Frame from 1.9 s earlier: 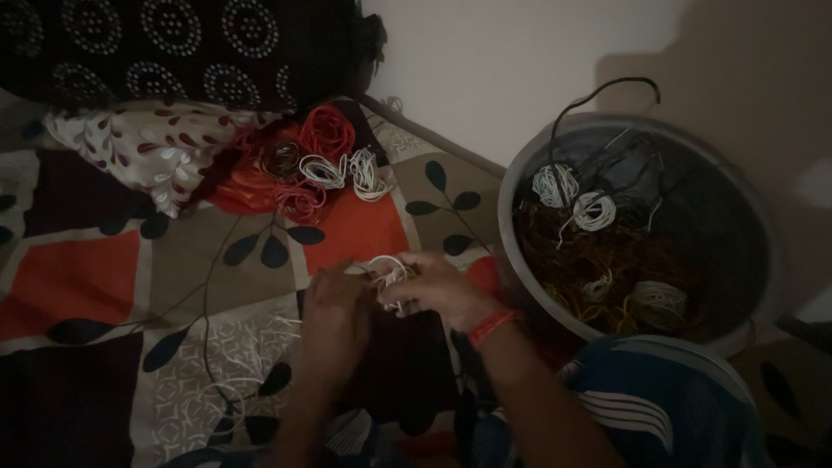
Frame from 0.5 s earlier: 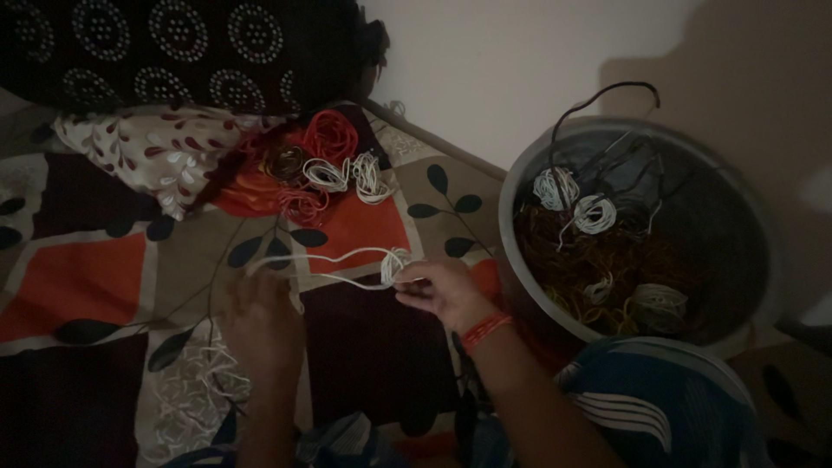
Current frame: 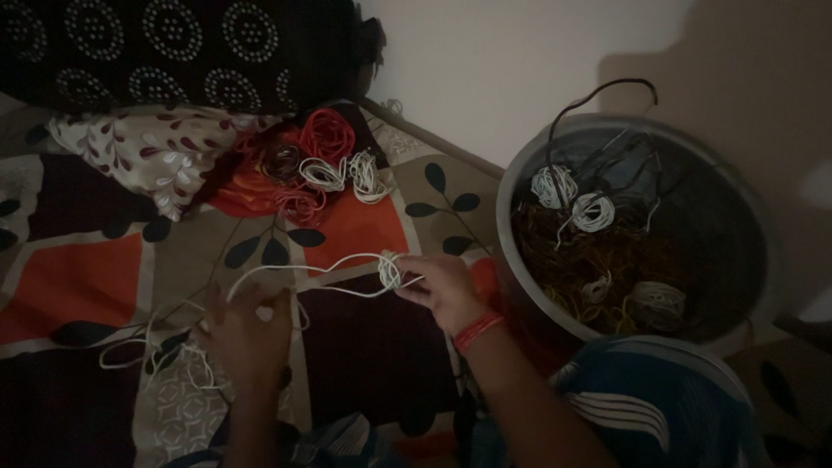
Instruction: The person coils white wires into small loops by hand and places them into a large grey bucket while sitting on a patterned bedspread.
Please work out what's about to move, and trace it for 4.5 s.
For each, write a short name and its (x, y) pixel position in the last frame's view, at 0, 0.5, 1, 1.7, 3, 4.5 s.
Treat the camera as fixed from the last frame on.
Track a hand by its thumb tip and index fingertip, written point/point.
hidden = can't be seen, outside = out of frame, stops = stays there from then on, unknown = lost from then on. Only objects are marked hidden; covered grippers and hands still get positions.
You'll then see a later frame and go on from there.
long white wire: (385, 272) (377, 290) (371, 294) (392, 269) (390, 254) (354, 296)
left hand: (280, 295)/(269, 297) (360, 293)/(363, 265) (349, 279)/(363, 286) (223, 290)/(239, 301) (337, 284)/(329, 287) (321, 285)/(332, 288)
right hand: (399, 260)/(398, 262) (383, 271)/(378, 280) (383, 274)/(371, 277) (443, 242)/(439, 243) (400, 225)/(401, 229) (374, 288)/(380, 284)

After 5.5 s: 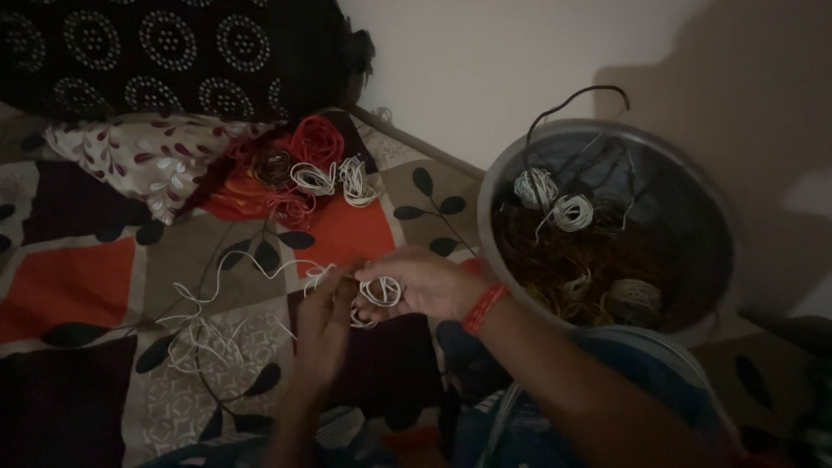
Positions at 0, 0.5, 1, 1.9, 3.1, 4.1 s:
long white wire: (370, 292) (351, 302) (337, 285) (344, 301) (328, 301) (335, 308)
left hand: (345, 287)/(355, 268) (342, 294)/(355, 297) (314, 285)/(327, 298) (333, 293)/(343, 296) (297, 288)/(300, 291) (312, 290)/(320, 297)
right hand: (362, 272)/(352, 281) (368, 292)/(372, 286) (389, 269)/(375, 257) (376, 243)/(381, 245) (399, 234)/(416, 246) (396, 312)/(382, 324)

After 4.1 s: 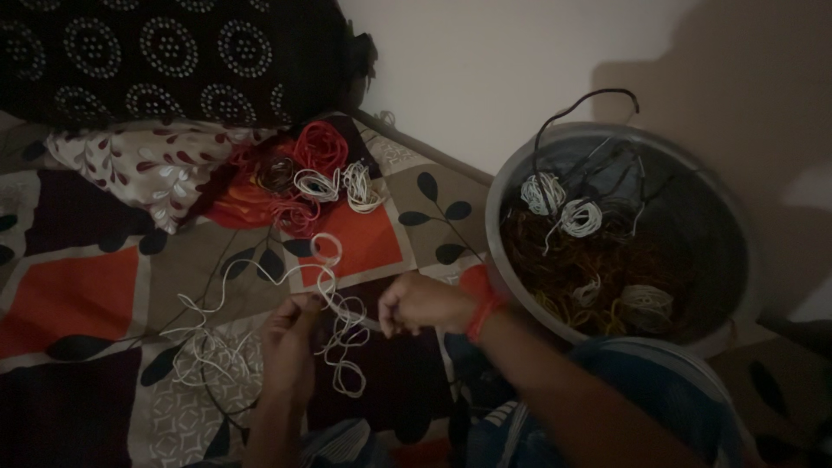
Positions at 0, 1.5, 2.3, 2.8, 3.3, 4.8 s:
long white wire: (338, 316) (355, 305) (337, 309) (326, 299) (357, 297) (352, 274)
left hand: (314, 298)/(323, 304) (352, 305)/(354, 303) (299, 299)/(295, 297) (269, 304)/(268, 300) (328, 285)/(340, 250) (333, 261)/(341, 278)
right hand: (400, 319)/(386, 331) (366, 296)/(376, 281) (384, 309)/(377, 314) (413, 246)/(415, 257) (392, 301)/(382, 308) (353, 281)/(364, 247)

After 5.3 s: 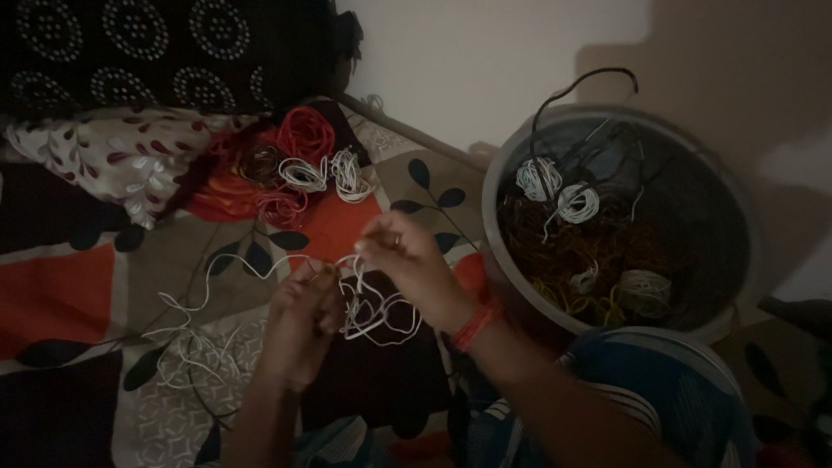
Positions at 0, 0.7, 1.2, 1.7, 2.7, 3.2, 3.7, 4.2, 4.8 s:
long white wire: (358, 299) (337, 296) (339, 293) (331, 295) (364, 290) (363, 291) (369, 309) (320, 289) (328, 272)
left hand: (328, 270)/(331, 278) (296, 271)/(299, 277) (261, 281)/(256, 281) (244, 294)/(248, 296) (350, 234)/(353, 226) (335, 237)/(352, 241) (306, 231)/(322, 235) (226, 204)/(248, 204) (314, 285)/(334, 303)
right hand: (360, 244)/(361, 242) (383, 259)/(374, 264) (374, 264)/(378, 269) (416, 206)/(423, 226) (363, 229)/(358, 234) (357, 228)/(343, 222) (344, 238)/(324, 243) (329, 275)/(319, 294) (344, 255)/(334, 256)

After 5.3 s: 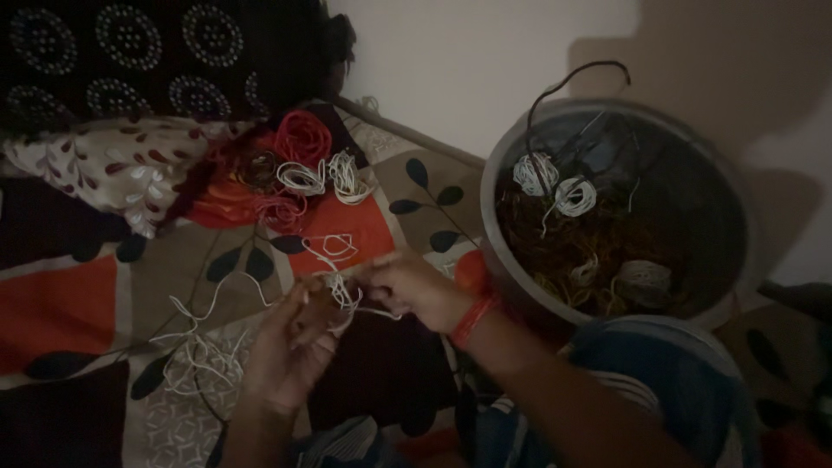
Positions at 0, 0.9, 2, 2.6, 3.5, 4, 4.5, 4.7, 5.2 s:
long white wire: (338, 289) (331, 322) (311, 307) (375, 324) (317, 301) (285, 286) (242, 293) (326, 326) (365, 317)
left hand: (300, 285)/(318, 284) (331, 289)/(354, 306) (246, 273)/(261, 268) (334, 289)/(351, 318) (270, 278)/(279, 270) (230, 283)/(230, 284) (192, 280)/(202, 269) (220, 269)/(241, 267) (328, 295)/(345, 324)
right hand: (360, 273)/(349, 285) (340, 329)/(333, 339) (336, 320)/(340, 346) (354, 280)/(351, 287) (354, 290)/(339, 306) (365, 306)/(356, 312) (362, 325)/(367, 341) (355, 330)/(366, 348) (372, 267)/(367, 278)

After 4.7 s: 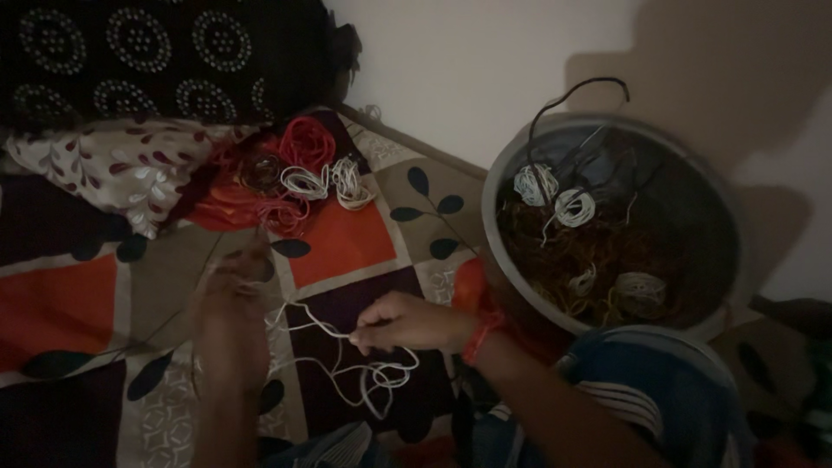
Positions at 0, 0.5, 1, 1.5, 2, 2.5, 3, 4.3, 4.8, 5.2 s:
long white wire: (325, 331) (365, 324) (260, 287) (276, 291) (277, 236) (274, 263) (362, 283) (212, 203) (65, 174) (213, 201)
left hand: (221, 273)/(243, 271) (328, 301)/(345, 330) (209, 276)/(214, 286) (234, 284)/(244, 301) (243, 241)/(254, 231) (162, 196)/(182, 178) (310, 250)/(311, 282) (129, 191)/(143, 198) outside (126, 187)/(145, 206)
right hand: (354, 337)/(364, 355) (374, 274)/(368, 285) (373, 288)/(376, 301) (420, 262)/(422, 268) (334, 221)/(328, 240) (327, 277)/(330, 301) (347, 221)/(342, 241) (358, 259)/(358, 266) (388, 281)/(390, 285) (383, 269)/(385, 274)

